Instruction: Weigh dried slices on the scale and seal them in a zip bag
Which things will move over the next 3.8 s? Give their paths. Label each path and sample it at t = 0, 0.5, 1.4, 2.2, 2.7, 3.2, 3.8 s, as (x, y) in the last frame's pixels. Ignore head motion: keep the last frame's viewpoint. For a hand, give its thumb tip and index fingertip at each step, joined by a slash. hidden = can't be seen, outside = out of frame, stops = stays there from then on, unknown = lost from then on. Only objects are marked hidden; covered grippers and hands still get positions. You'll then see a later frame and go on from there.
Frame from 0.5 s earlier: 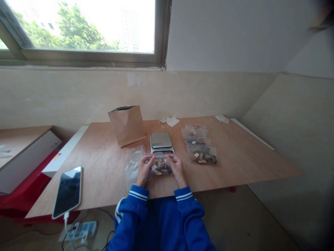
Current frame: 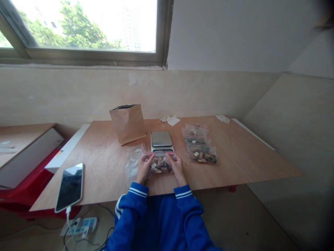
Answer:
clear zip bag of dried slices: (160, 163) (159, 163) (160, 164) (158, 163) (161, 163) (159, 162) (175, 162)
left hand: (155, 155)/(154, 155) (155, 155)/(154, 155) (157, 156)/(158, 156) (157, 156)/(157, 156) (158, 155)/(159, 157) (145, 150)/(154, 158) (144, 146)/(158, 150)
right hand: (167, 154)/(166, 154) (167, 154)/(166, 154) (164, 155)/(163, 156) (159, 156)/(160, 158) (164, 154)/(163, 155) (166, 151)/(164, 153) (190, 149)/(186, 158)

